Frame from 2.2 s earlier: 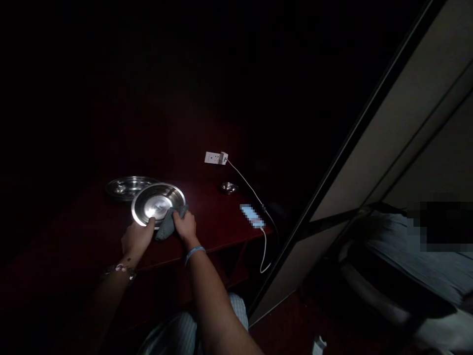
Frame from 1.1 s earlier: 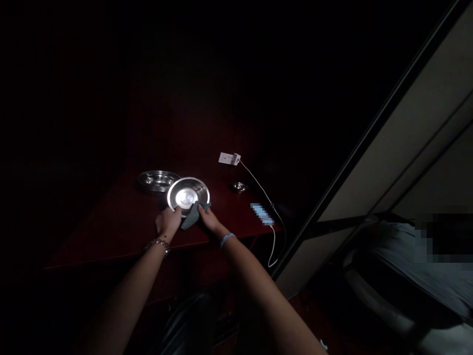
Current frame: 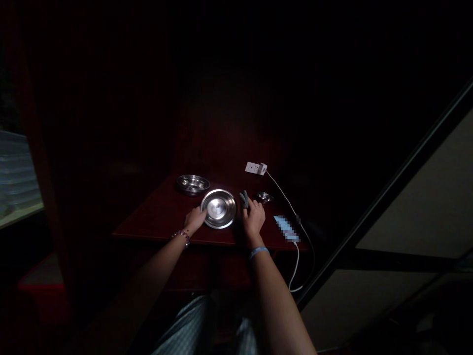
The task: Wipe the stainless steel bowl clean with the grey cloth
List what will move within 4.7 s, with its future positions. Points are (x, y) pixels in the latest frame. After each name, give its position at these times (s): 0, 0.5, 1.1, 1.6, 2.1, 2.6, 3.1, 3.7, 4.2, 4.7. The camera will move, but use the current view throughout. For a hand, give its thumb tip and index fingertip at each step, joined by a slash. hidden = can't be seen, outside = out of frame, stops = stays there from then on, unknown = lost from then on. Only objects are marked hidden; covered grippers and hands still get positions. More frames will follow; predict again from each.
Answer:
grey cloth: (245, 200) (228, 204) (223, 213) (214, 210) (233, 202) (221, 200) (224, 204) (213, 214) (221, 208) (242, 208)
right hand: (247, 205)/(245, 196) (229, 210)/(228, 198) (223, 215)/(223, 212) (211, 216)/(213, 217) (242, 199)/(237, 200) (226, 209)/(222, 195) (229, 214)/(222, 202) (214, 219)/(213, 216) (231, 205)/(229, 204) (258, 206)/(252, 204)

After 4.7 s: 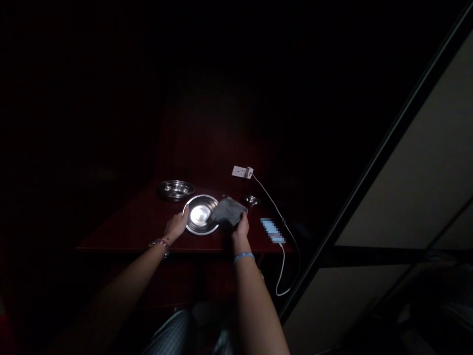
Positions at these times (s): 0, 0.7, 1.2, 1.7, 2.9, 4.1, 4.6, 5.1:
grey cloth: (228, 212) (206, 214) (233, 214) hidden (215, 209) (215, 213) (219, 214) hidden
right hand: (244, 209)/(238, 208) (204, 225)/(199, 221) (248, 213)/(249, 208) unknown

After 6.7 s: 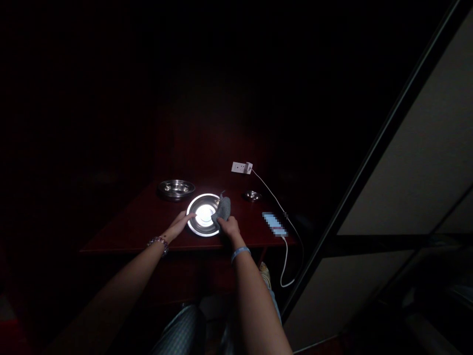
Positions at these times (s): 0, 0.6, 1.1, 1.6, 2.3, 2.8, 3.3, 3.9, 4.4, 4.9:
grey cloth: (222, 210) (228, 200) (218, 203) (208, 206) (197, 213) (194, 221) (195, 224) (207, 226) (230, 213) (218, 213)
left hand: (195, 213)/(195, 212) (193, 210)/(195, 214) (190, 203)/(196, 208) (190, 203)/(197, 207) (192, 205)/(199, 211) stops
right hand: (217, 217)/(220, 220) (222, 207)/(226, 209) unknown

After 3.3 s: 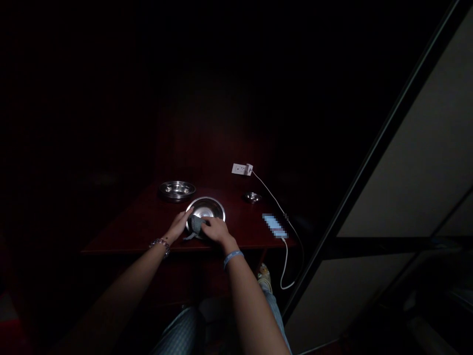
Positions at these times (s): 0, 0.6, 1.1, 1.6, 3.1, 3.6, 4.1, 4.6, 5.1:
grey cloth: (195, 226) (207, 228) (230, 214) (218, 215) (213, 221) (227, 211) (222, 212) (217, 213) (217, 214)
right hand: (202, 223)/(198, 221) (215, 216)/(209, 224) (237, 209)/(232, 213) (224, 209)/(218, 215) (221, 213)/(222, 217) (236, 211)/(234, 210) (227, 218)/(243, 213) (224, 218)/(228, 211) (222, 216)/(228, 214)

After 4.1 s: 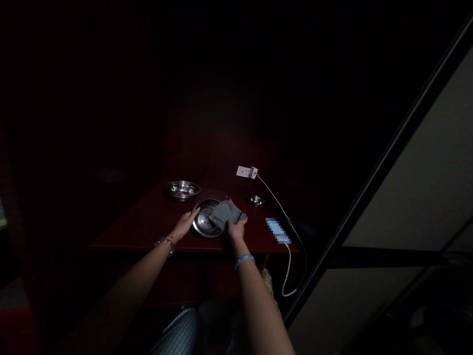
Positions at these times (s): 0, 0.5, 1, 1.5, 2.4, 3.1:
right hand: (230, 220)/(246, 216) (227, 220)/(231, 213) stops

